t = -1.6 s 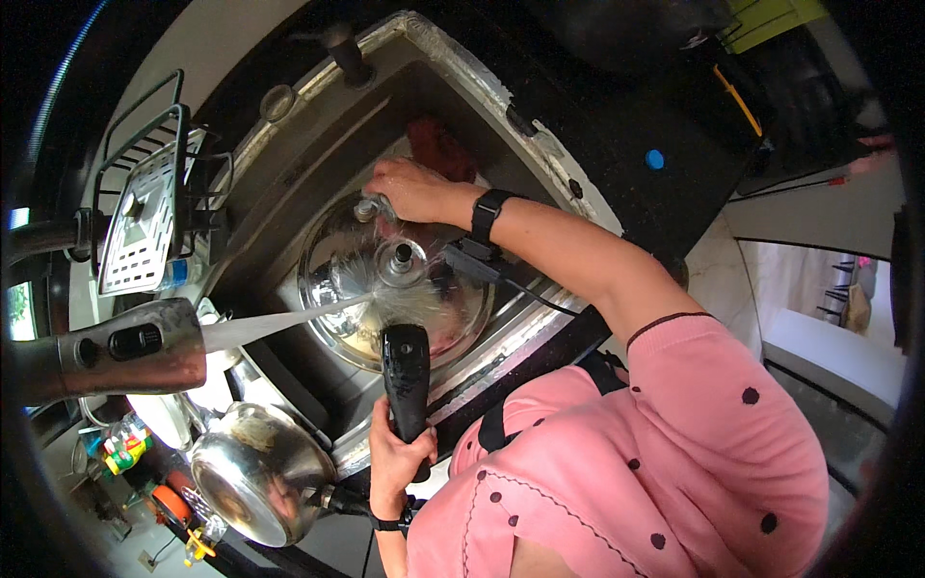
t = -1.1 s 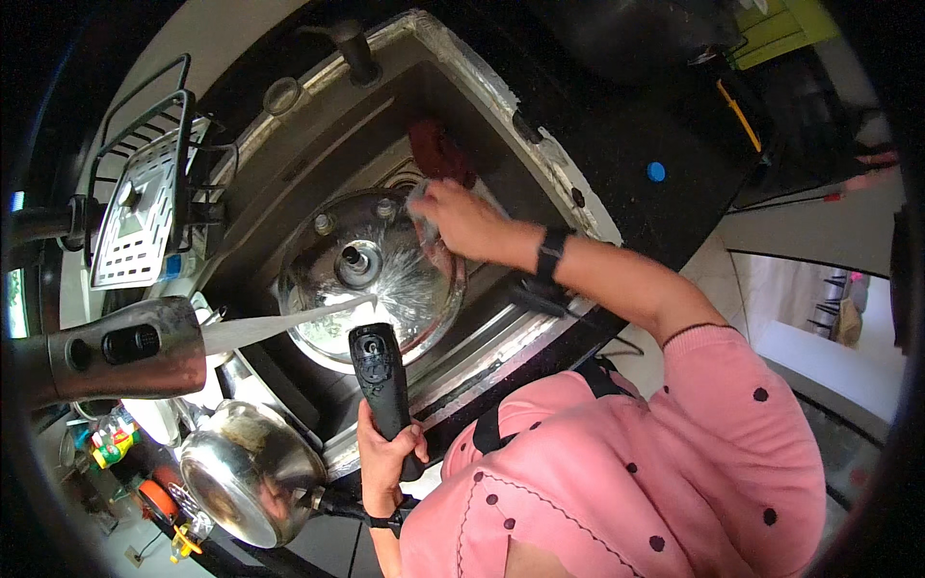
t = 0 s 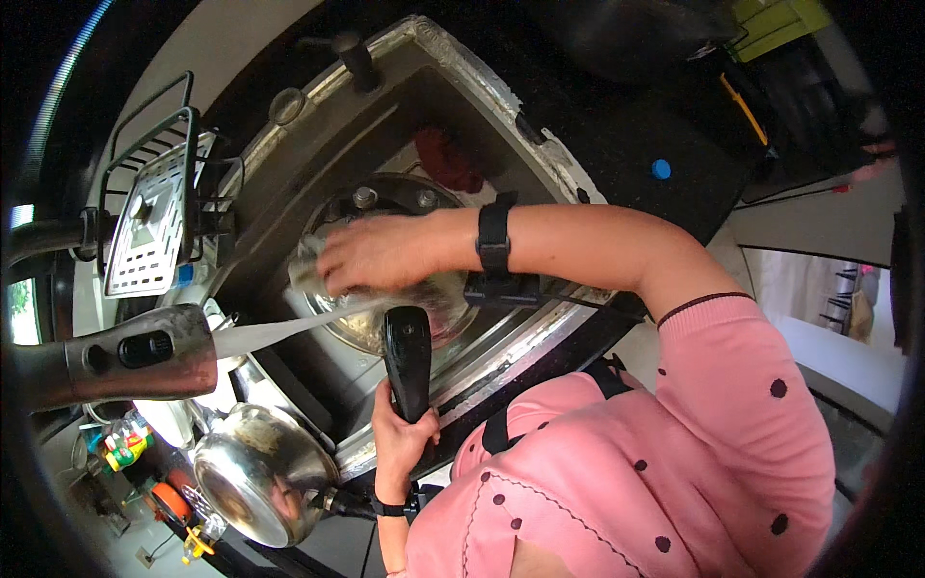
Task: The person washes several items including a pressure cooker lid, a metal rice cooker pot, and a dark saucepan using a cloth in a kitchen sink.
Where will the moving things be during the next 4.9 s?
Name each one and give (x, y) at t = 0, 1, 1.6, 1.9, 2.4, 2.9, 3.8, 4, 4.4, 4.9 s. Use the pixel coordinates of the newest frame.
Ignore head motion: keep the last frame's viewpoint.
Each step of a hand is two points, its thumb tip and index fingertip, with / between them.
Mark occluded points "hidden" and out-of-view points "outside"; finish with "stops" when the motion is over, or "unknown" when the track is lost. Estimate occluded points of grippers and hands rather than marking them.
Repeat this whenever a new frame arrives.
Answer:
steel pressure cooker lid with black handle: (390, 279) (372, 266) (401, 280) (378, 279) (416, 258) (410, 259) (379, 274) (377, 272) (367, 291) (382, 294)
small grey dishcloth: (309, 264) (422, 271) (394, 184) (449, 246) (401, 267) (362, 250) (450, 231) (469, 234) (469, 232) (391, 304)
left hand: (432, 412)/(407, 380) (421, 400)/(398, 374) (436, 437)/(412, 404) (426, 412)/(404, 386) (446, 401)/(423, 365) (438, 398)/(415, 361) (386, 413)/(344, 372) (406, 414)/(371, 388) (430, 424)/(420, 406) (447, 426)/(432, 414)
right hand: (354, 278)/(339, 280) (449, 296)/(435, 292) (412, 188)/(392, 185) (465, 258)/(449, 247) (419, 296)/(403, 291) (377, 279)/(365, 279) (429, 256)/(426, 252) (447, 260)/(435, 249) (458, 259)/(454, 246) (428, 354)/(402, 320)

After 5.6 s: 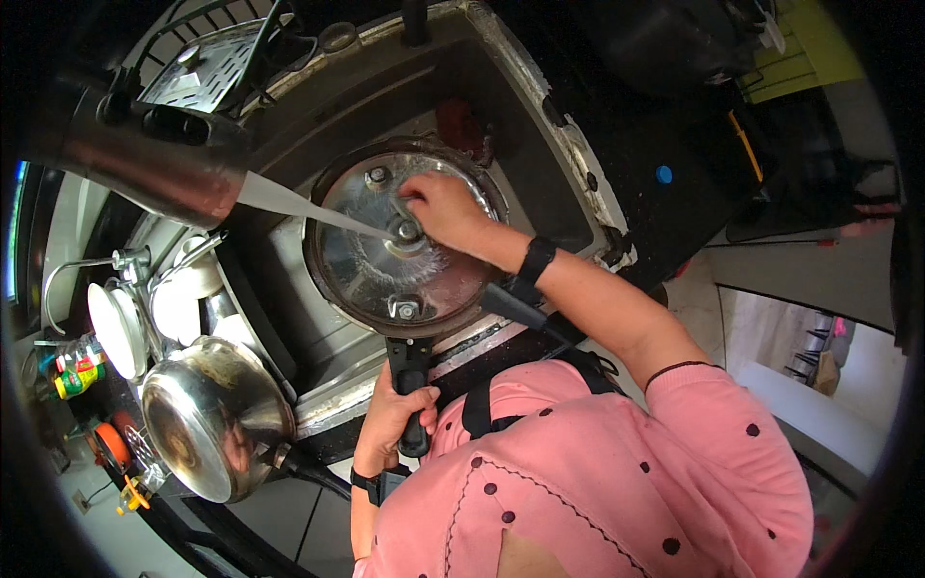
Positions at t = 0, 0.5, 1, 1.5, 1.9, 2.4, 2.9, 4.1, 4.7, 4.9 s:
steel pressure cooker lid with black handle: (406, 240) (415, 238) (410, 234) (389, 229) (360, 230) (387, 231) (396, 233) stops
small grey dishcloth: (406, 207) (342, 258) (353, 224) (356, 267) (413, 272) (424, 184) (448, 166) (360, 200) (378, 174) (423, 186)
left hand: (437, 396)/(418, 361) (441, 394)/(426, 365) (433, 386)/(419, 356) (427, 378)/(408, 355) (410, 380)/(389, 352) (422, 388)/(404, 356) (429, 390)/(411, 359) stops
right hand: (411, 211)/(405, 207) (378, 281)/(353, 262) (377, 256)/(356, 242) (390, 302)/(363, 294) (443, 297)/(429, 297) (439, 191)/(431, 183) (451, 195)/(446, 184) (387, 243)/(353, 226) (406, 178)/(395, 168) (442, 193)/(434, 181)

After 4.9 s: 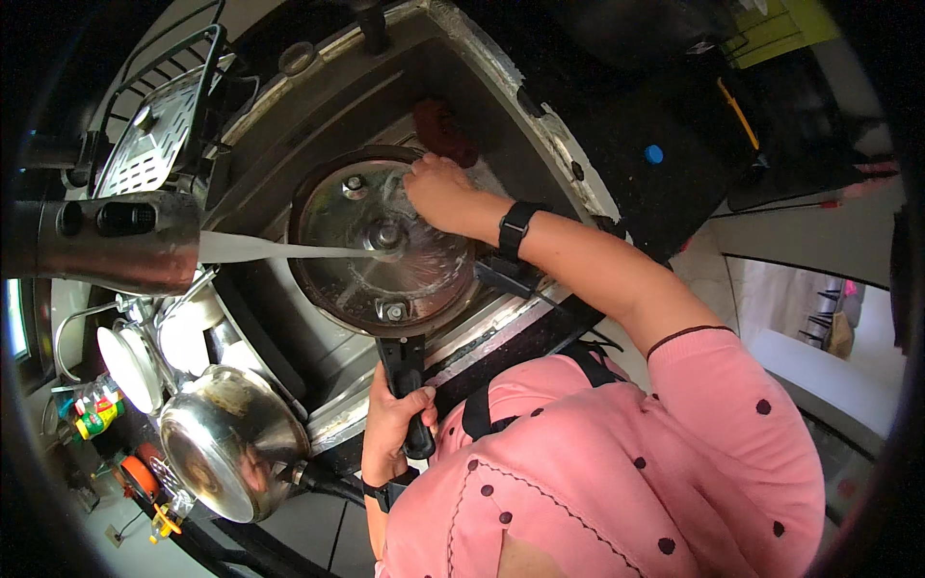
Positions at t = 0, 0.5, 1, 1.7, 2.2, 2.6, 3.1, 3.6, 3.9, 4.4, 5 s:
steel pressure cooker lid with black handle: (386, 244) (393, 245) (382, 243) (385, 241) (392, 242) (375, 247) (392, 249) (397, 238) (382, 241) (412, 244) (391, 237)
small grey dishcloth: (408, 192) (357, 202) (344, 280) (378, 309) (434, 173) (428, 274) (414, 215) (340, 214) (332, 271) (377, 188) (380, 210)
left hand: (432, 394)/(414, 364) (433, 396)/(417, 363) (430, 387)/(414, 362) (432, 389)/(413, 365) (433, 399)/(415, 373) (423, 393)/(405, 367) (434, 400)/(417, 370) (435, 393)/(416, 362) (428, 390)/(410, 362) (449, 391)/(435, 366) (434, 389)/(416, 358)
right hand: (426, 198)/(418, 186) (368, 216)/(357, 210) (371, 306)/(351, 284) (391, 319)/(375, 321) (452, 184)/(448, 182) (448, 282)/(437, 278) (424, 230)/(421, 227) (348, 215)/(339, 201) (366, 286)/(327, 269) (402, 180)/(387, 170) (390, 210)/(380, 206)

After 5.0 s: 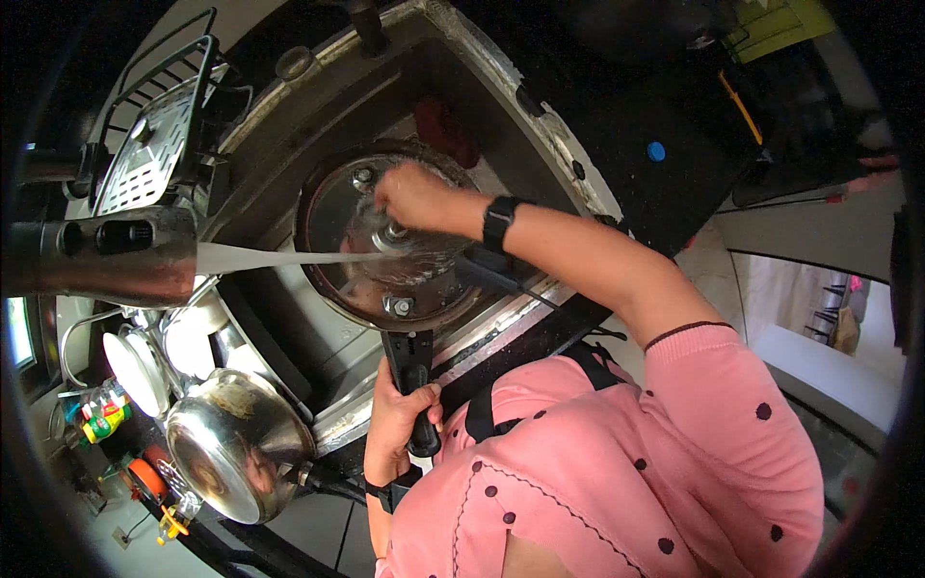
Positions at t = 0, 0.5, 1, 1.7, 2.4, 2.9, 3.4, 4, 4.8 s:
steel pressure cooker lid with black handle: (393, 238) (404, 239) (372, 224) (392, 212) (382, 216) (418, 216) (377, 272) (360, 299) (380, 283)
small grey dishcloth: (383, 211) (362, 175) (429, 197) (442, 211) hidden hidden hidden (396, 288) (420, 204)
left hand: (438, 391)/(420, 360) (436, 391)/(420, 359) (420, 375)/(401, 351) (387, 361)/(357, 316) (378, 375)/(334, 339) (398, 379)/(356, 343) (411, 433)/(400, 408) (419, 457)/(404, 409) (458, 442)/(435, 392)
right hand: (392, 210)/(383, 207) (377, 165)/(367, 163) (449, 203)/(447, 201) (447, 219)/(435, 214) (453, 224)/(440, 204) (493, 248)/(478, 225) (458, 265)/(447, 257) (424, 291)/(396, 281) (437, 189)/(419, 204)

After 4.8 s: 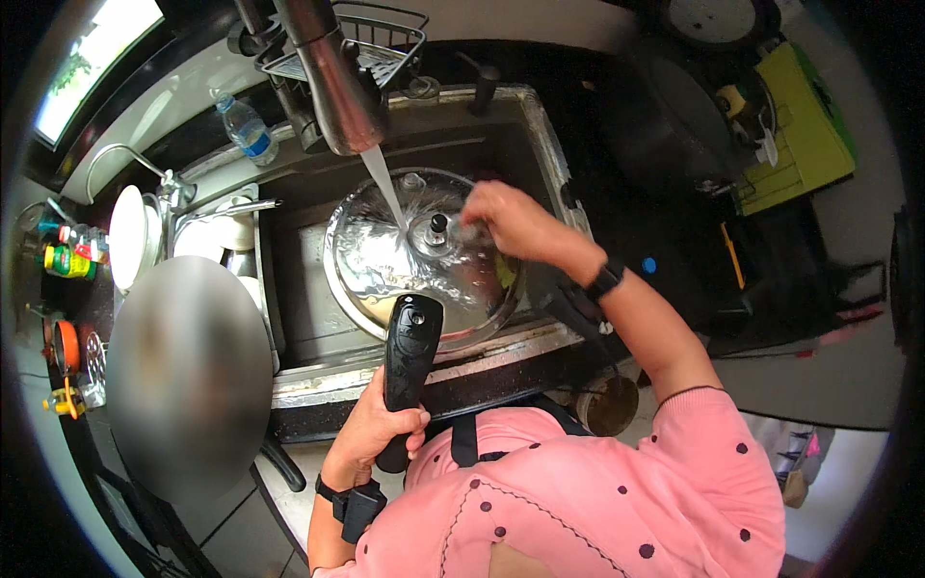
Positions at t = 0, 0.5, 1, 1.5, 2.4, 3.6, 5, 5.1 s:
steel pressure cooker lid with black handle: (425, 260) (411, 263) (419, 279) (382, 303) (211, 332) (170, 371) hidden hidden
small grey dishcloth: (468, 228) (483, 230) (496, 232) (509, 234) hidden hidden hidden hidden
left hand: (426, 420)/(419, 373) (428, 419)/(424, 387) (459, 484)/(433, 417) (447, 457)/(414, 419) (330, 494)/(296, 457) (201, 501)/(208, 463) outside outside
right hand: (486, 222)/(470, 226) (472, 170)/(449, 163) (382, 150)/(363, 133) (381, 136)/(356, 108) (510, 309)/(483, 279) (367, 388)/(344, 379) outside outside

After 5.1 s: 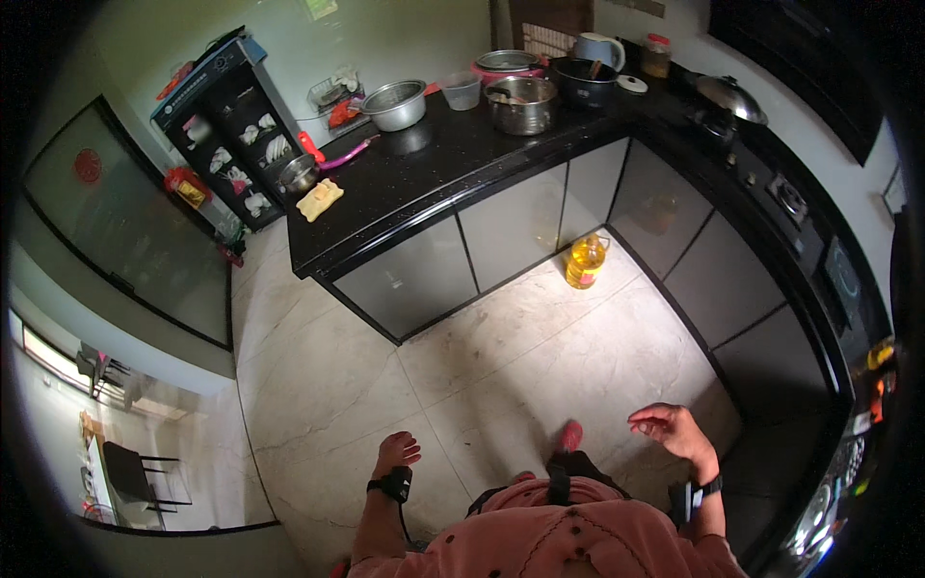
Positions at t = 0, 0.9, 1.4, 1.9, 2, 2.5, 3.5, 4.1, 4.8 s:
left hand: (406, 436)/(406, 435) (339, 328)/(334, 329) (316, 215)/(308, 214) (316, 214)/(310, 206) (316, 210)/(309, 203) (316, 211)/(313, 207) (379, 104)/(372, 101) (334, 157)/(328, 164) (318, 165)/(314, 170)
right hand: (642, 429)/(636, 420) (510, 238)/(504, 237) (436, 186)/(432, 184) (411, 183)/(408, 183) (409, 183)/(406, 182) (395, 166)/(391, 165) (379, 115)/(370, 110) (413, 103)/(416, 107) (421, 108)/(423, 107)

